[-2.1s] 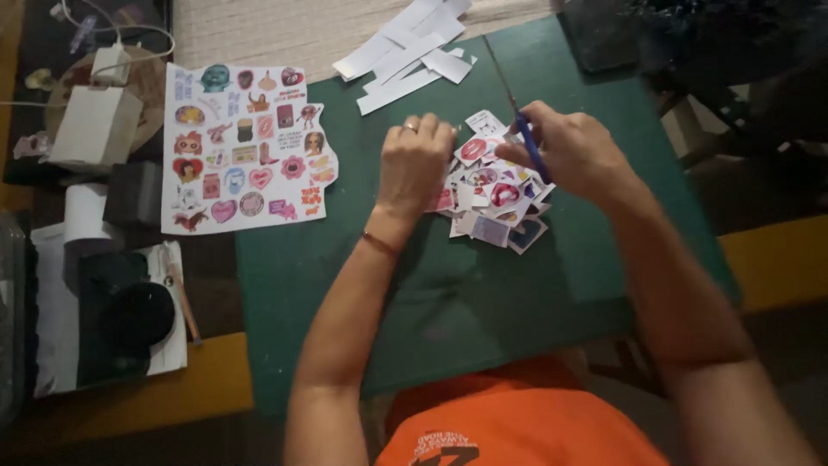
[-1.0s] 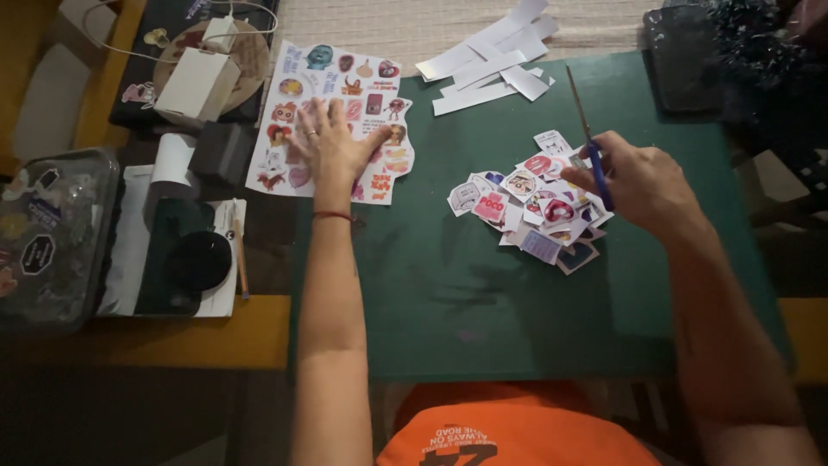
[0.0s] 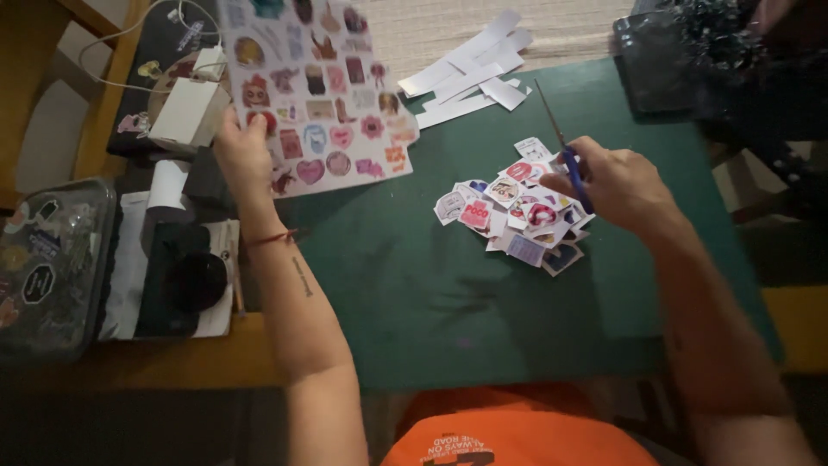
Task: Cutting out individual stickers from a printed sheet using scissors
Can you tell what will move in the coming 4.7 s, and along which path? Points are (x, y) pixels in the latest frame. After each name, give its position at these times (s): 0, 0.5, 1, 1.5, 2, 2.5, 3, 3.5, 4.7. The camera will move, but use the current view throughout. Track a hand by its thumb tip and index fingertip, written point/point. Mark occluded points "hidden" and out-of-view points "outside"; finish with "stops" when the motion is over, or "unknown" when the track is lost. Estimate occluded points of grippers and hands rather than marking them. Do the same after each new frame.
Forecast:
printed sticker sheet: (318, 93) (359, 85) (431, 93) (445, 90) (376, 83) (379, 85) (384, 83) (378, 81) (411, 89)
blue-handled scissors: (567, 155) (548, 161) (574, 132) (586, 128) (558, 168) (531, 178) (532, 174) (534, 170) (546, 167)
left hand: (259, 115)/(251, 104) (323, 126)/(306, 113) (373, 132)/(372, 126) (408, 166)/(405, 154) (353, 138)/(351, 122) (368, 142)/(364, 119) (368, 145)/(368, 124) (368, 144)/(366, 136) (389, 158)/(387, 152)
right hand: (549, 184)/(565, 164) (533, 193)/(537, 183) (545, 166)/(548, 154) (542, 164)/(552, 129) (539, 206)/(551, 196) (515, 220)/(523, 209) (513, 218)/(521, 204) (518, 214)/(526, 202) (525, 206)/(538, 188)

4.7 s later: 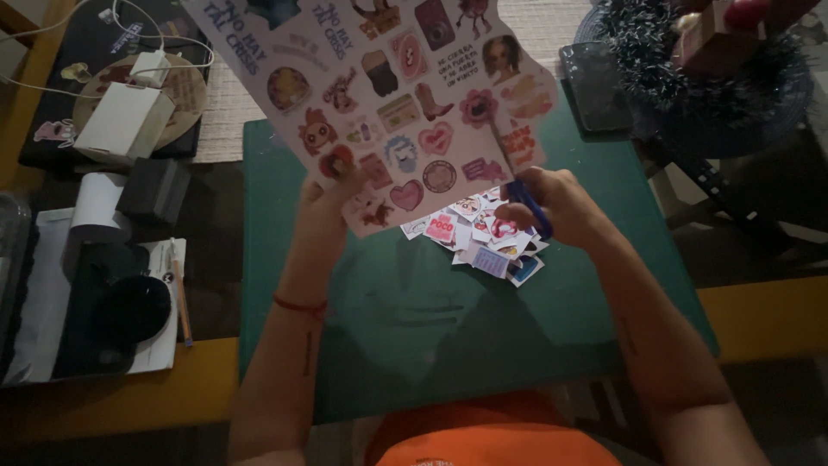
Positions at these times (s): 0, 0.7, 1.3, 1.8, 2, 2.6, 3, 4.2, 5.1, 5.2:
printed sticker sheet: (388, 98) (357, 80) (366, 81) (387, 90) (393, 97) (350, 82) (371, 90) (412, 101) (405, 102) (385, 89)
blue-handled scissors: (512, 179) (484, 202) (487, 190) (491, 184) (494, 184) (475, 211) (478, 211) (485, 207) stops
left hand: (359, 168)/(357, 163) (350, 156)/(348, 137) (359, 169)/(363, 158) (378, 177)/(382, 174) (390, 166)/(385, 185) (364, 168)/(359, 152) (371, 179)/(372, 178) (400, 194)/(401, 192) (389, 186)/(395, 170) (386, 171)/(393, 156)
right hand: (493, 216)/(504, 199) (475, 250)/(486, 231) (474, 235)/(486, 225) (475, 228)/(486, 218) (476, 225)/(488, 213) (474, 258)/(481, 233) (477, 253)/(482, 232) (474, 251)/(487, 229) (477, 250)/(488, 233) (474, 254)/(480, 233)

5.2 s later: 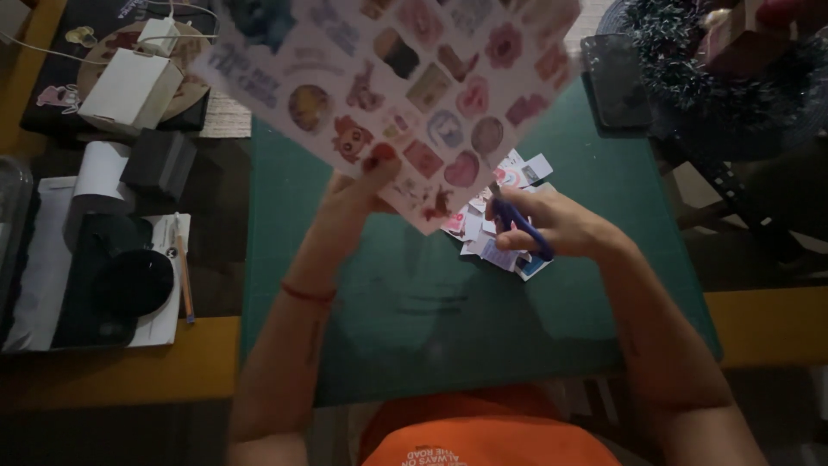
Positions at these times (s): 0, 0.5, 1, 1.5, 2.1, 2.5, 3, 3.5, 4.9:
printed sticker sheet: (404, 71) (358, 63) (407, 78) (410, 77) (431, 83) (433, 81) (424, 85) (377, 79) (319, 115)
blue-handled scissors: (497, 198) (500, 214) (484, 217) (487, 215) (488, 215) (490, 212) (496, 216) (494, 209) (477, 199)
left hand: (400, 156)/(408, 142) (354, 161)/(367, 161) (375, 170)/(387, 169) (381, 172)/(391, 169) (399, 173)/(407, 167) (407, 182)/(418, 174) (413, 169)/(418, 153) (387, 146)/(391, 138) (429, 173)/(405, 146)
right hand: (485, 246)/(491, 225) (502, 263)/(502, 243) (488, 266)/(490, 240) (492, 257)/(491, 236) (492, 260)/(489, 240) (489, 259)/(494, 237) (491, 258)/(495, 236) (488, 250)/(496, 234) (464, 247)/(464, 230)

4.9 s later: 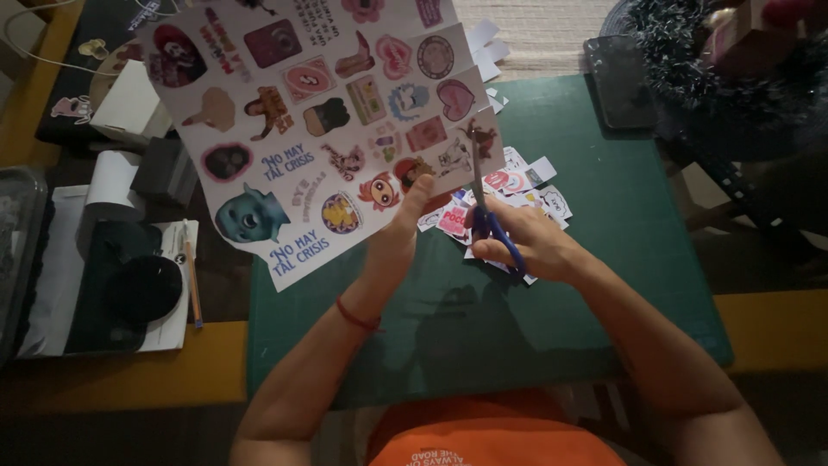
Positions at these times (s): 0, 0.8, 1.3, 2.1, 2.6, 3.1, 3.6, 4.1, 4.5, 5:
printed sticker sheet: (323, 123) (317, 124) (313, 126) (309, 103) (336, 101) (350, 99) (372, 102) (376, 106) (378, 108) (383, 117)
blue-handled scissors: (481, 205) (482, 203) (480, 200) (487, 200) (494, 199) (497, 198) (500, 194) (503, 196) (508, 201) (517, 218)
left hand: (433, 179)/(408, 152) (432, 208)/(411, 183) (428, 191)/(408, 167) (405, 210)/(403, 189) (404, 205)/(422, 186) (426, 199)/(421, 175) (430, 212)/(438, 187) (441, 203)/(449, 181) (453, 208)/(458, 192) (475, 212)/(460, 198)
right hand: (469, 252)/(469, 235) (468, 248)/(471, 235) (464, 241)/(472, 241) (475, 244)/(486, 238) (478, 244)/(489, 234) (480, 243)/(493, 237) (481, 234)/(491, 232) (479, 225)/(488, 230) stops

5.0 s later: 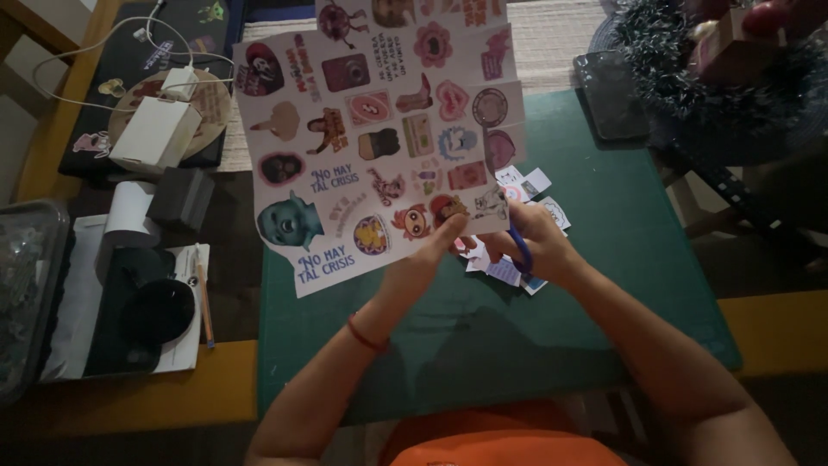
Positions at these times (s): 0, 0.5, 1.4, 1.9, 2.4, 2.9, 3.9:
printed sticker sheet: (380, 140) (402, 129) (411, 123) (406, 157) (411, 158) (409, 159) (419, 176)
blue-handled scissors: (512, 230) (525, 225) (545, 233) (547, 227) (549, 219) (548, 212) (529, 203)
left hand: (472, 227)/(457, 213) (426, 226)/(420, 192) (427, 210)/(440, 200) (349, 184)/(320, 172) (344, 166)/(351, 156) (331, 173)/(337, 165) (354, 171)/(359, 174)
right hand: (481, 237)/(485, 244) (488, 229)/(496, 232) (501, 229)/(513, 238) (512, 230)/(527, 238) (520, 225)/(529, 229) (521, 226)/(528, 231) (525, 234)/(512, 216)

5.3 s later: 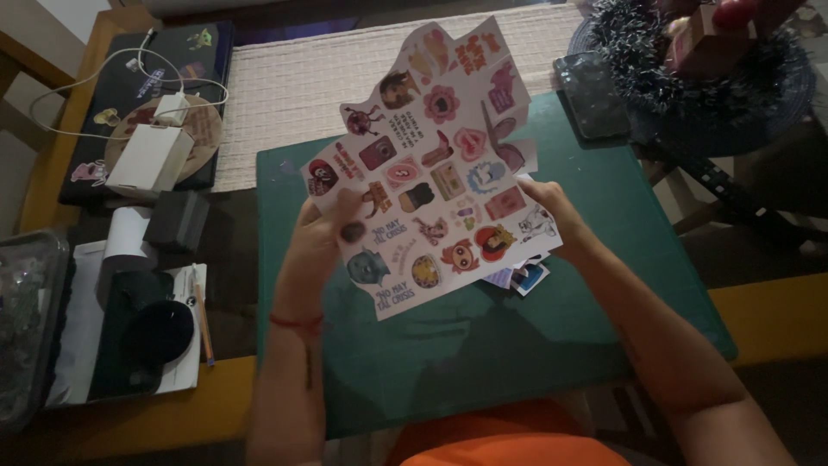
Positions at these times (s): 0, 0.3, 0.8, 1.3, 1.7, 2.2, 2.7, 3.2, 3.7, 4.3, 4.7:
printed sticker sheet: (424, 181) (419, 182) (425, 195) (441, 204) (441, 213) (440, 219) (447, 224) (452, 227) (445, 227) (315, 224) (327, 215)
blue-handled scissors: (505, 168) (499, 166) (510, 182) (517, 177) (519, 178) (518, 179) (522, 177) (524, 185) (512, 177) (555, 150) (569, 141)
left hand: (362, 190)/(369, 189) (351, 190)/(363, 188) (362, 194)/(369, 204) (392, 200)/(393, 209) (393, 207)/(394, 215) (384, 208)/(393, 217) (390, 222)/(394, 220) (401, 224)/(405, 223) (400, 221)/(398, 215) (269, 220)/(267, 209) (366, 179)/(363, 155)
right hand: (505, 190)/(495, 211) (488, 235)/(491, 214) (490, 221)/(493, 213) (495, 212)/(500, 202) (492, 210)/(501, 208) (494, 205)/(498, 210) (496, 203)/(493, 202) (500, 203)/(492, 192) (495, 196)/(495, 201) (531, 172)/(549, 162) (542, 154)/(550, 150)

